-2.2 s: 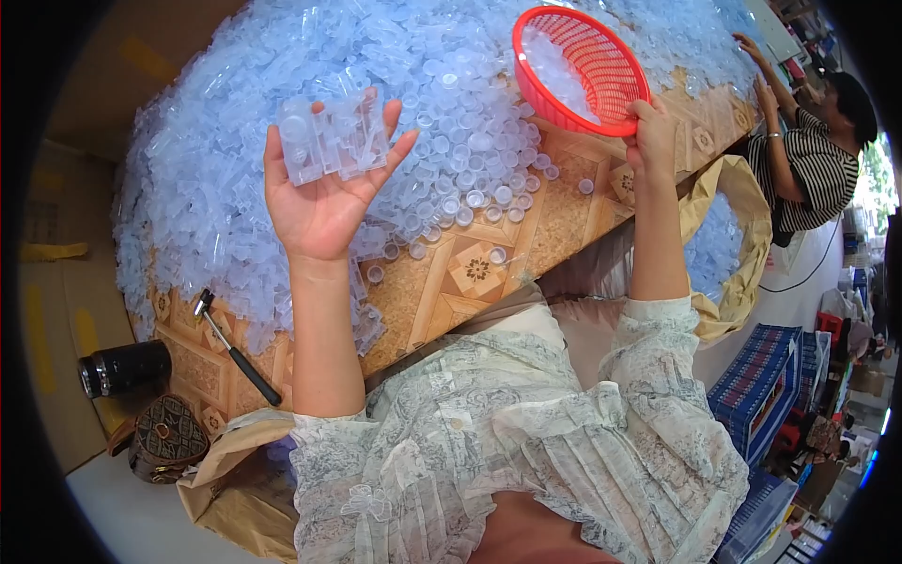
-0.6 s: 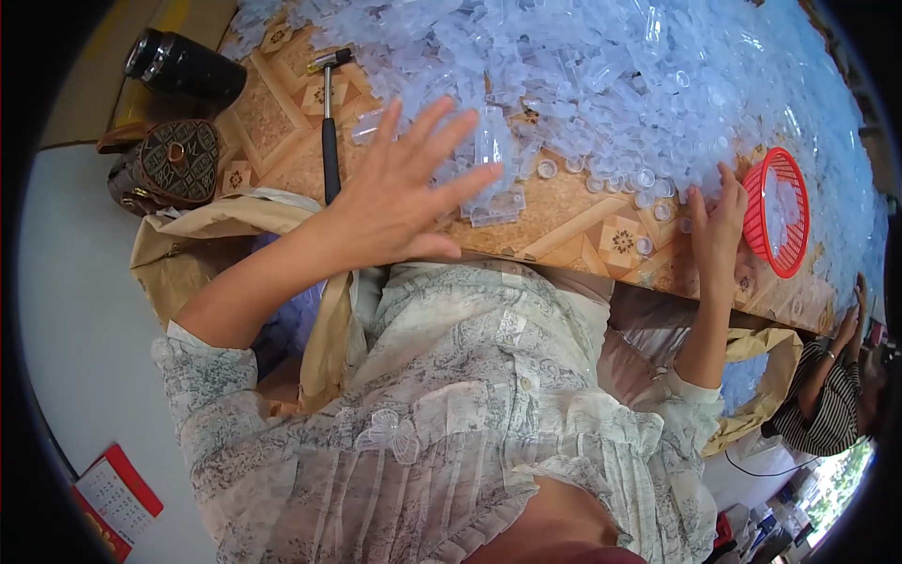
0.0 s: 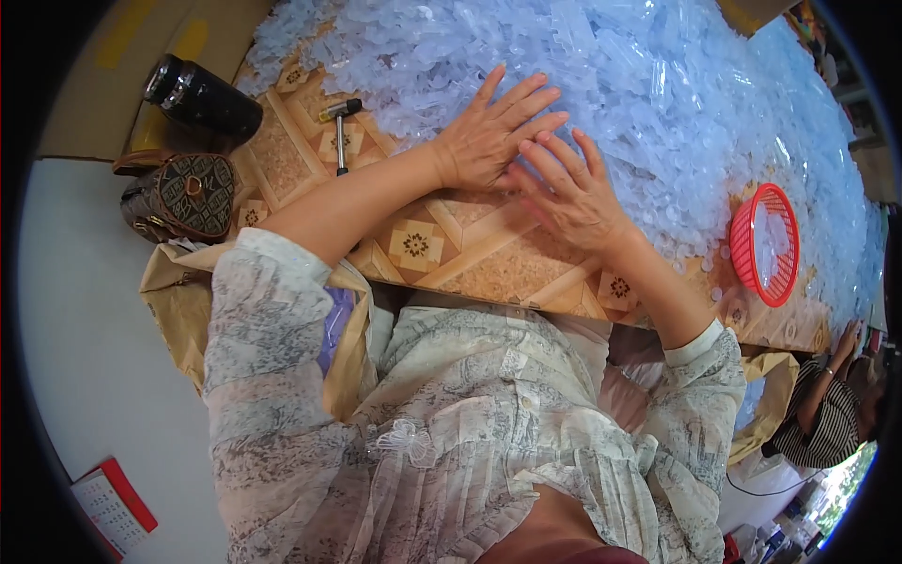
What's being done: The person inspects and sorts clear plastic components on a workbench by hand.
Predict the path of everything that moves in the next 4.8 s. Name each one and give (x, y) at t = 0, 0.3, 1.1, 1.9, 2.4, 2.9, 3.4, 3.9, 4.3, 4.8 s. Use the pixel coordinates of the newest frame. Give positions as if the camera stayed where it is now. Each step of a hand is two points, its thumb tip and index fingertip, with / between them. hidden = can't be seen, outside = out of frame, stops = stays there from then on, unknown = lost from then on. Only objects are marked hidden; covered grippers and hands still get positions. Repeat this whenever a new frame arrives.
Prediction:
clear plastic tube bundle: hidden hidden hidden (613, 133) (608, 151) (618, 121) (621, 122) (639, 126) (643, 136) (643, 142)
left hand: (533, 175)/(565, 118) (531, 158)/(565, 91) (578, 36)/outside (617, 113)/(607, 100) (593, 102)/(621, 117) (600, 94)/(612, 85) (615, 105)/(616, 85) (636, 129)/(634, 89) (640, 141)/(638, 98) (639, 129)/(638, 105)
right hand: (531, 203)/(515, 174) (544, 179)/(527, 150) (519, 220)/(499, 187) (629, 161)/(640, 137) (681, 103)/(696, 94) (687, 90)/(692, 86) (695, 103)/(710, 86) (638, 164)/(663, 115) (638, 173)/(663, 122) (631, 165)/(667, 124)

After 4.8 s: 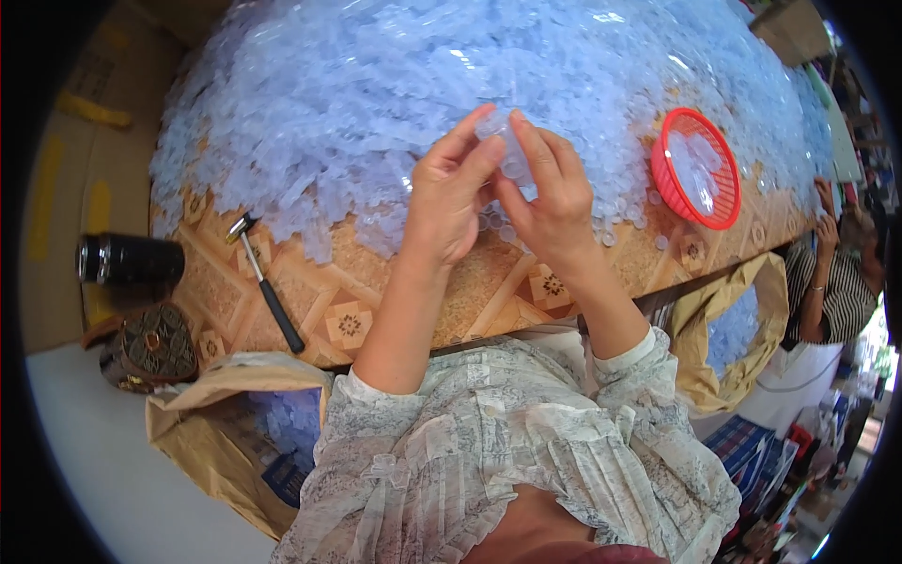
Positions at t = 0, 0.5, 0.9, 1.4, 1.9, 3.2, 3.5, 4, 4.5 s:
clear plastic tube bundle: (505, 145) (509, 168) (494, 162) (481, 163) (489, 170) (522, 207) (487, 202) (393, 284) hidden
left hand: (492, 137)/(489, 108) (497, 156)/(498, 128) (452, 126)/(494, 129) (440, 121)/(484, 129) (453, 131)/(480, 133) (559, 219)/(521, 180) (521, 201)/(481, 175) (401, 277)/(384, 267) (299, 327)/(281, 312)
right hand: (504, 172)/(518, 118) (535, 187)/(549, 135) (569, 145)/(572, 131) (579, 137)/(572, 123) (519, 164)/(506, 153) (539, 141)/(490, 178) (514, 126)/(477, 155) (413, 137)/(411, 111) (443, 103)/(430, 102)

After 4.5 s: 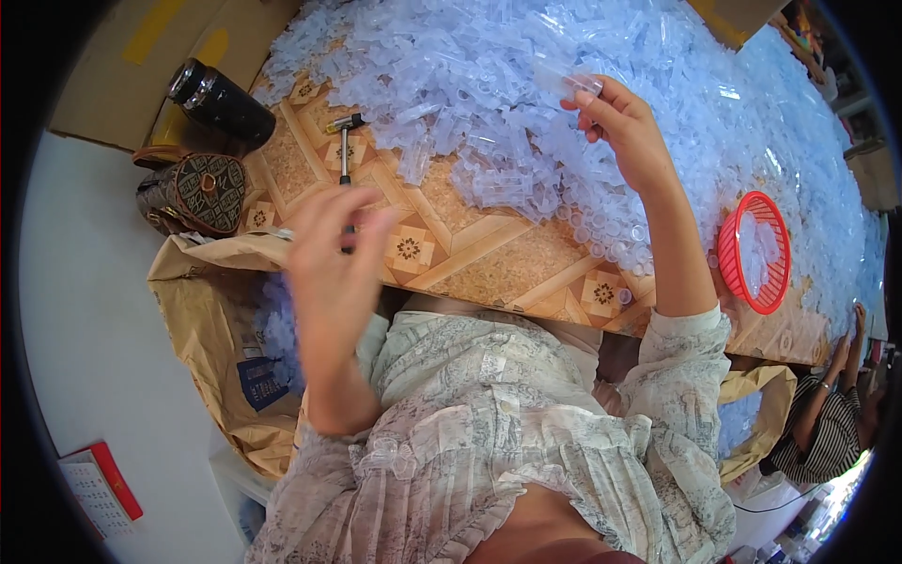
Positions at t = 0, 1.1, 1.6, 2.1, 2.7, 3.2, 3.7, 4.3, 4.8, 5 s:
clear plastic tube bundle: (575, 86) (571, 123) (559, 125) (564, 128) (565, 126) (566, 131) (568, 132) (568, 144) (573, 178) (554, 159)
left hand: (380, 212)/(369, 193) (463, 65)/(455, 57) (529, 111)/(528, 95) (539, 116)/(544, 101) (541, 117)/(547, 92) (541, 119)/(545, 96) (542, 117)/(547, 97) (556, 128)/(554, 110) (566, 159)/(571, 134) (545, 138)/(554, 118)
right hand: (583, 94)/(569, 90) (583, 123)/(579, 87) (581, 125)/(592, 105) (586, 134)/(585, 114) (558, 150)/(581, 105) (557, 156)/(581, 112) (559, 162)/(582, 120) (555, 168)/(583, 120) (565, 198)/(590, 158) (645, 203)/(657, 186)

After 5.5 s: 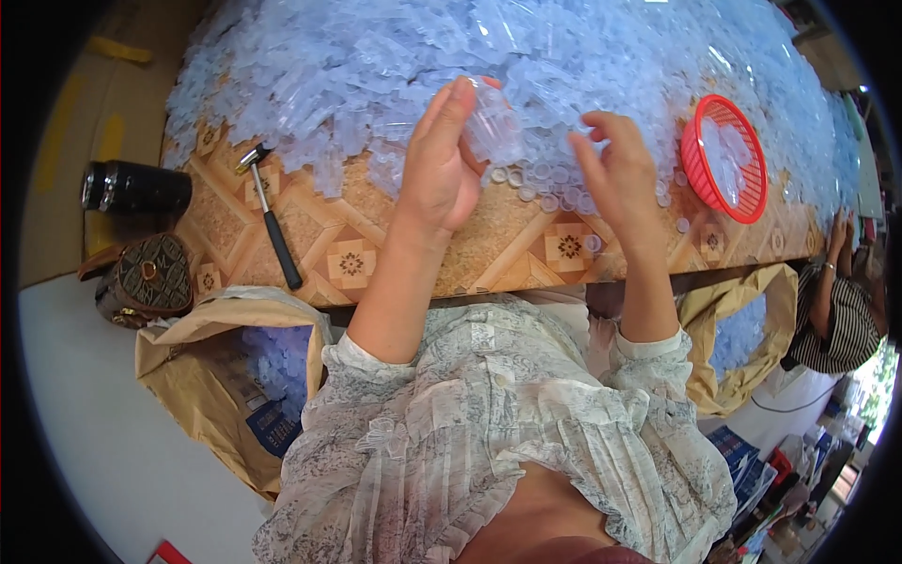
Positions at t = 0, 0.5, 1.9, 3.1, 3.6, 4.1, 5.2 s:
clear plastic tube bundle: (492, 124) (503, 125) (519, 139) (488, 145) (400, 208) hidden hidden
left hand: (455, 84)/(494, 88) (454, 76)/(505, 91) (555, 154)/(521, 115) (454, 108)/(480, 109) (435, 194)/(392, 178) (356, 152)/(313, 136) (412, 104)/(421, 81)
right hand: (585, 136)/(594, 125) (588, 117)/(589, 102) (547, 76)/(496, 104) (509, 67)/(449, 117) (448, 122)/(419, 161) (427, 90)/(427, 69) (451, 91)/(458, 87)

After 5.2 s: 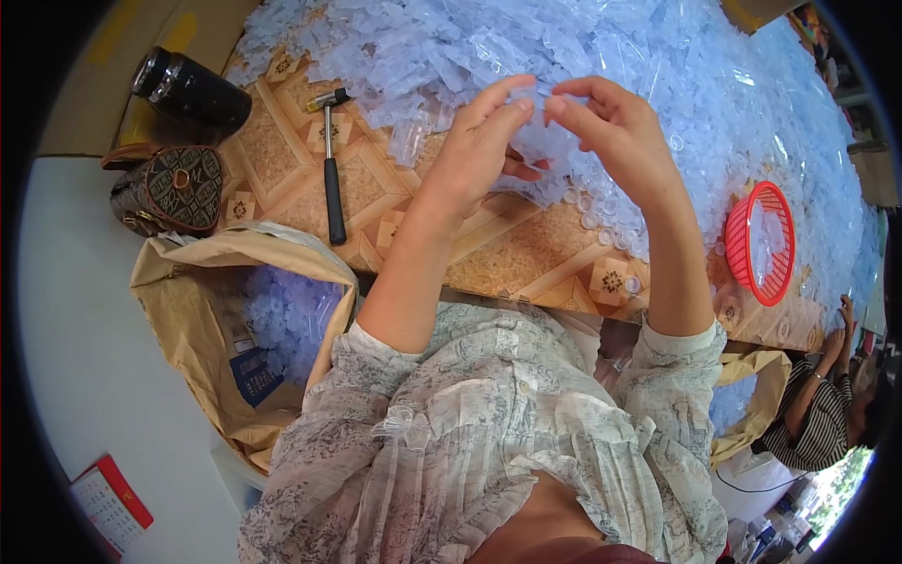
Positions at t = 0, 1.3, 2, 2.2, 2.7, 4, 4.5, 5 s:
clear plastic piece: (530, 130) (523, 116) (529, 104) (533, 102) (544, 121) (535, 112) (553, 114) (573, 108)
clear plastic piece: hidden hidden (562, 31) (567, 51) (591, 116) hidden hidden hidden
left hand: (519, 105)/(527, 85) (498, 89)/(515, 76) (499, 79)/(515, 67) (503, 76)/(522, 65) (519, 79)/(540, 80) (518, 81)/(531, 74) (540, 88)/(549, 76) (553, 77)/(566, 71)
right hand: (561, 107)/(560, 103) (602, 52)/(614, 21) (584, 41)/(574, 40) (602, 57)/(585, 51) (607, 69)/(591, 95) (625, 82)/(629, 53) (696, 89)/(696, 79) (648, 107)/(635, 98)

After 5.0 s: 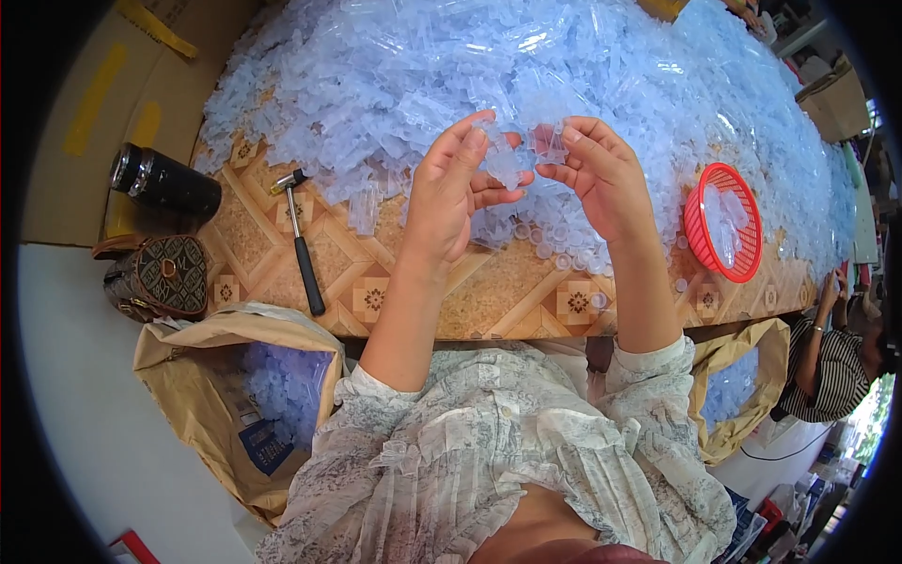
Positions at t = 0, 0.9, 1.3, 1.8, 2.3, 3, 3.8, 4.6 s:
clear plastic piece: (500, 152) (509, 164) (506, 162) (475, 145) hidden hidden hidden hidden
clear plastic tube bundle: hidden hidden hidden hidden hidden (579, 121) (581, 106) (536, 123)
left hand: (474, 130)/(490, 117) (483, 145)/(496, 128) (480, 149)/(494, 131) (461, 128)/(467, 112) (461, 65)/(430, 41) (490, 64)/(458, 35) (534, 61)/(520, 26) (545, 143)/(531, 90)
right hand: (571, 132)/(559, 126) (541, 184)/(538, 164) (516, 185)/(540, 163) (520, 154)/(539, 125) (493, 143)/(517, 111) (605, 119)/(566, 112) (589, 121)/(585, 99) (548, 151)/(561, 117)

